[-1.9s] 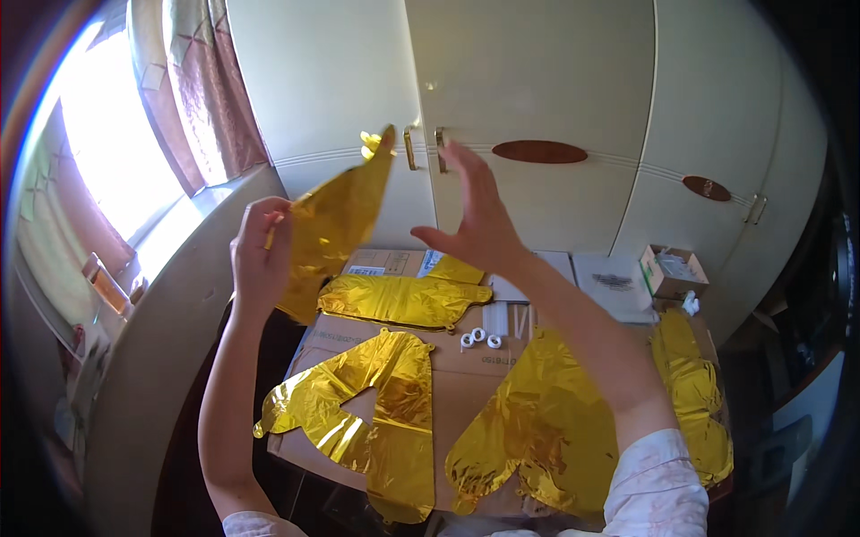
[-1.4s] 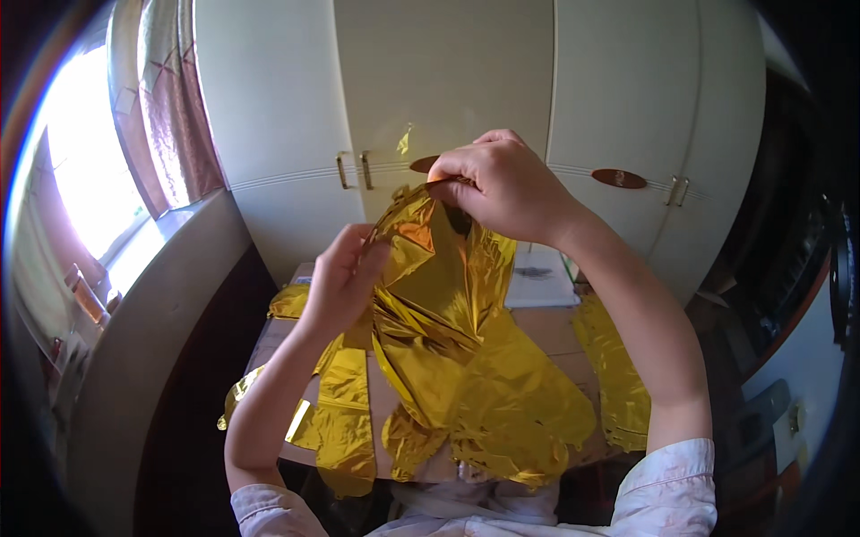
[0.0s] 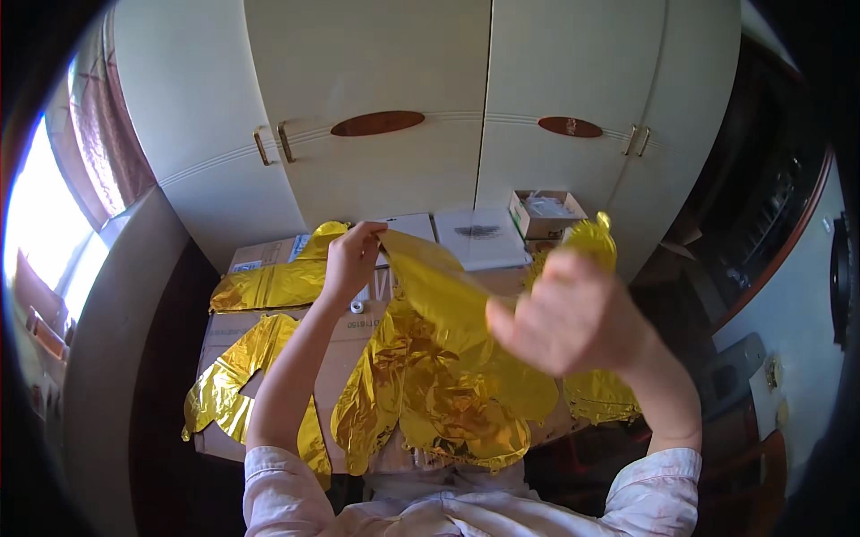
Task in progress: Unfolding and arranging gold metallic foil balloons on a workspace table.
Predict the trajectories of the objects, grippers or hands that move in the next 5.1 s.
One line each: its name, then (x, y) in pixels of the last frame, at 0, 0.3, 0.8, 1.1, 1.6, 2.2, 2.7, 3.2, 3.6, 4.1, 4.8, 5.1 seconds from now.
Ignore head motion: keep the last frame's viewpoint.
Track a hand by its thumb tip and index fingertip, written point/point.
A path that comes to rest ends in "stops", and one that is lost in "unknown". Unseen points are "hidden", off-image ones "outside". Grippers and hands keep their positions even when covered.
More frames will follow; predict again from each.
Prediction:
gold L-shaped foil balloon: (450, 295) (455, 357) (455, 378) (450, 375) (447, 375) (448, 373) (439, 377) stops
left hand: (377, 242)/(384, 229) (401, 305)/(411, 295) (405, 316)/(415, 302) (413, 309)/(413, 291) (408, 312)/(412, 292) (403, 317)/(402, 295) (391, 390)/(380, 355) (389, 336)/(391, 323) (394, 335)/(399, 321) (394, 333)/(396, 320) stops
right hand: (516, 315)/(510, 310) (471, 444)/(461, 434) (454, 469)/(446, 463) (464, 453)/(462, 434) (490, 414)/(494, 388) (486, 399)/(487, 374) (497, 357)/(500, 332) (465, 330)/(468, 316) (463, 333)/(464, 317) (460, 333)/(465, 314) (459, 334)/(465, 312) (473, 322)/(478, 304)

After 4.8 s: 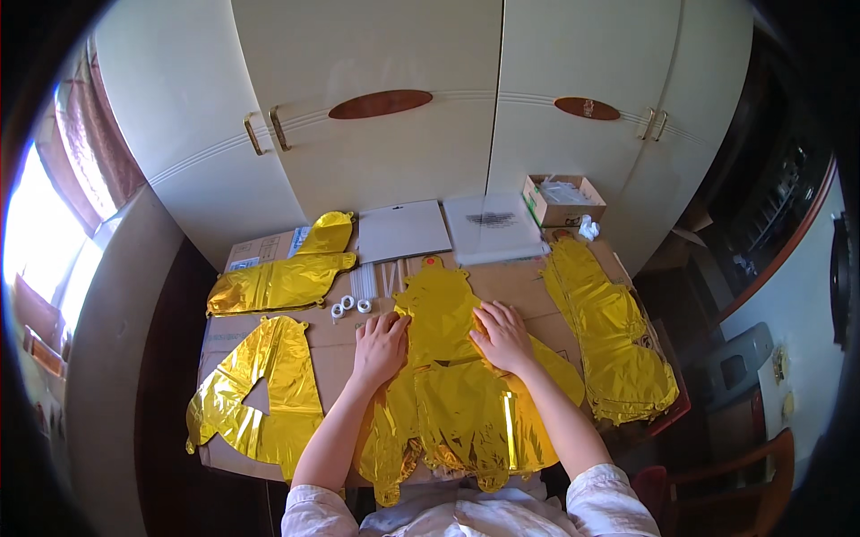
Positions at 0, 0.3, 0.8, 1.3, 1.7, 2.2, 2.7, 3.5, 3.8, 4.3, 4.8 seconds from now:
left hand: (403, 334)/(406, 317) (402, 335)/(401, 314) (438, 387)/(441, 340) stops
right hand: (473, 331)/(479, 307) (490, 319)/(493, 299) (508, 359)/(522, 330) (496, 351)/(502, 329) (516, 326)/(506, 326) (493, 359)/(487, 346) (485, 370)/(482, 346) (483, 379)/(470, 344) (484, 379)/(469, 345) (485, 379)/(471, 342) (485, 379)/(480, 322)

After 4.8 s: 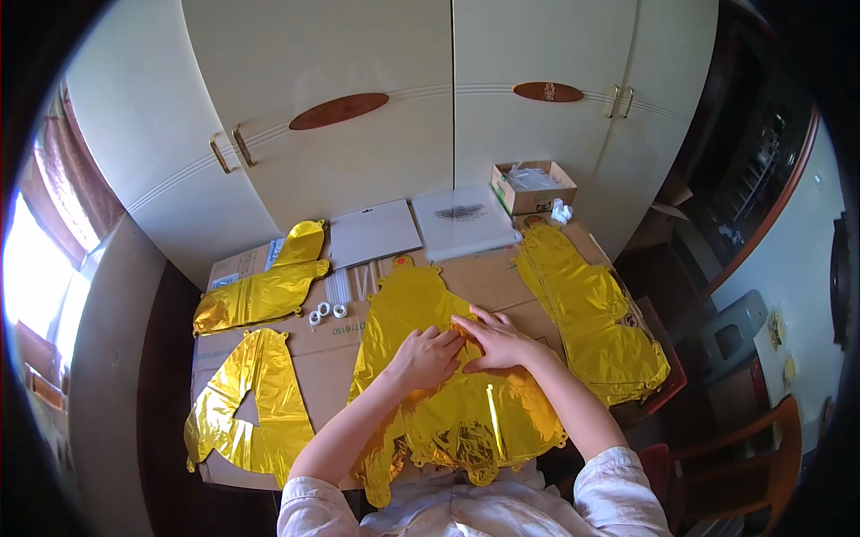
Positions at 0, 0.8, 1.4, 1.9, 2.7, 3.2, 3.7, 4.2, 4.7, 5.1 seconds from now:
left hand: (456, 363)/(459, 343) (458, 370)/(454, 323) (447, 381)/(448, 341) (442, 395)/(446, 359) (439, 388)/(448, 360) unknown
right hand: (467, 374)/(456, 316) (469, 373)/(461, 318) (569, 424)/(587, 400) (538, 464)/(528, 465) (480, 471)/(485, 459) (474, 461)/(474, 443) (487, 452)/(477, 429) (486, 455)/(471, 418) stops

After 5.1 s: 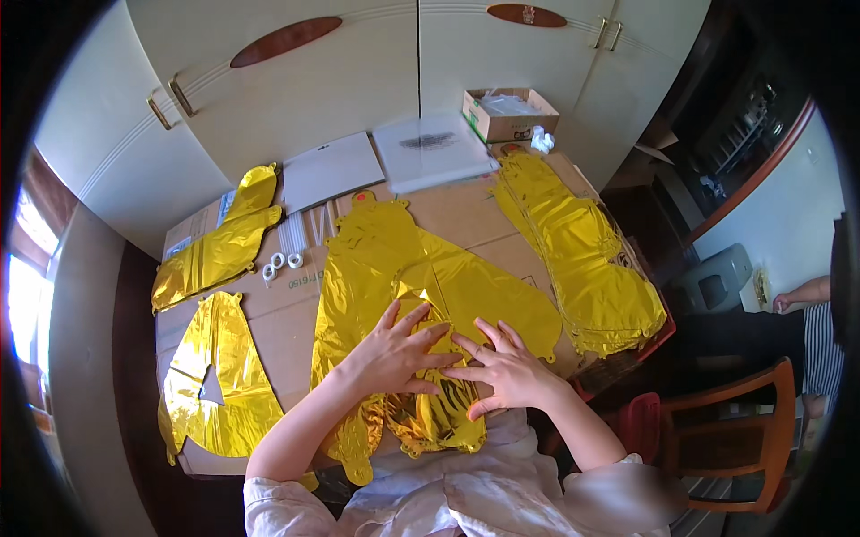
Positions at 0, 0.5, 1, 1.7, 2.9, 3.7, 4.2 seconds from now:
gold L-shaped foil balloon: (417, 329) (419, 329) (417, 326) (415, 323) (412, 317) (409, 318) (402, 314)
left hand: (440, 390)/(455, 357) (440, 394)/(461, 357) (439, 393)/(462, 353) (439, 394)/(461, 343) stops
right hand: (470, 416)/(447, 373) (476, 420)/(468, 378) (492, 426)/(477, 409) (490, 426)/(482, 424) (442, 286)/(435, 267) (434, 290)/(431, 268) (431, 300)/(430, 270)

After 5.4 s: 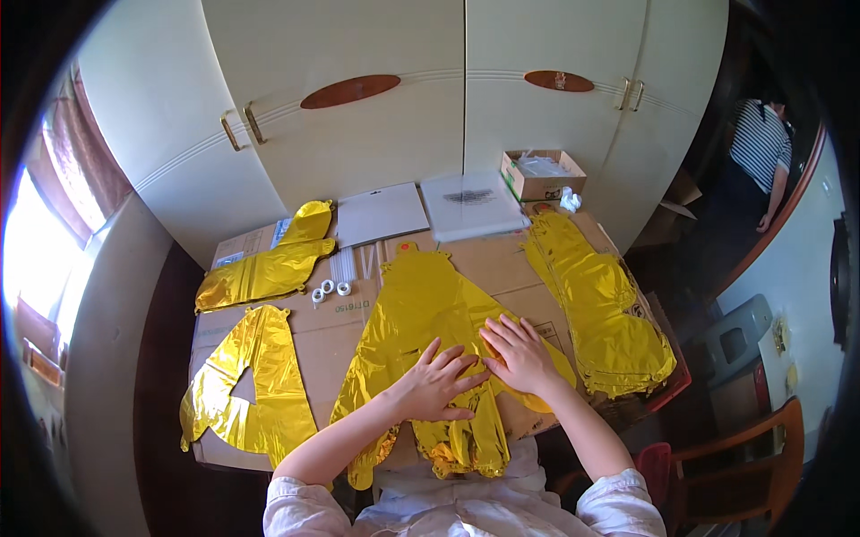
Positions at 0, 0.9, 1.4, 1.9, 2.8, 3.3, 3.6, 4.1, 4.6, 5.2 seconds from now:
gold V-shaped foil balloon: (500, 317) (500, 317) (500, 317) (500, 317) (500, 317) (500, 317) (500, 317) (500, 317) (511, 336) (510, 332)
left hand: (473, 414)/(486, 373) (380, 335)/(383, 318) (387, 330)/(391, 311) (397, 367)/(392, 326) (408, 374)/(395, 323) (403, 359)/(389, 314) (451, 360)/(450, 318) (448, 360)/(453, 338) (448, 367)/(453, 342) unknown
right hand: (486, 360)/(485, 329) (452, 317)/(453, 294) (453, 318)/(454, 296) (454, 317)/(457, 293) (451, 319)/(455, 292) (464, 306)/(465, 280) (497, 331)/(494, 305) (487, 362)/(487, 340) (546, 373)/(558, 335) (550, 365)/(559, 329)

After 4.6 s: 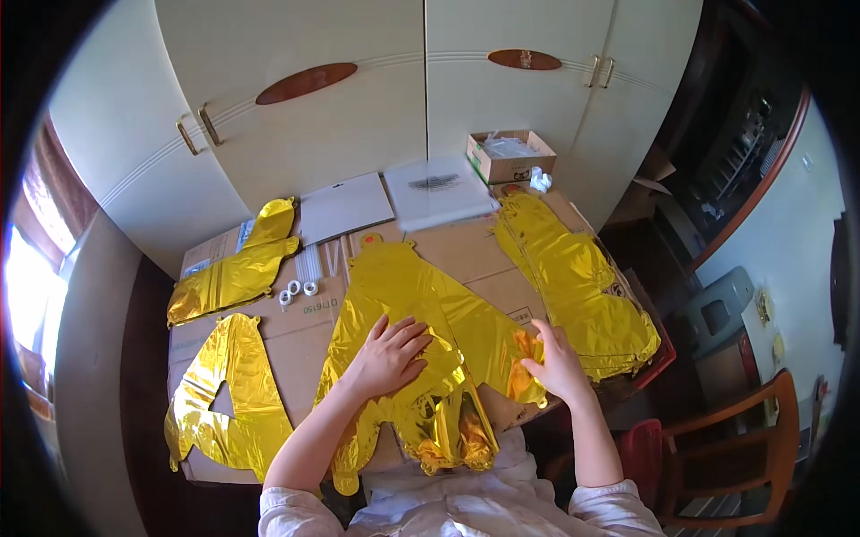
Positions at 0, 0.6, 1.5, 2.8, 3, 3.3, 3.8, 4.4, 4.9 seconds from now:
gold V-shaped foil balloon: (484, 330) (481, 330) (469, 326) (438, 353) (437, 352) (438, 351) (435, 350) (435, 353) (444, 362)
right hand: (526, 361)/(536, 321) (528, 353)/(536, 316) (505, 364)/(516, 331) (467, 371)/(458, 358) (481, 367)/(473, 350) (468, 376)/(462, 357) (470, 376)/(461, 361) (458, 393)/(450, 366) (457, 389)/(451, 365)

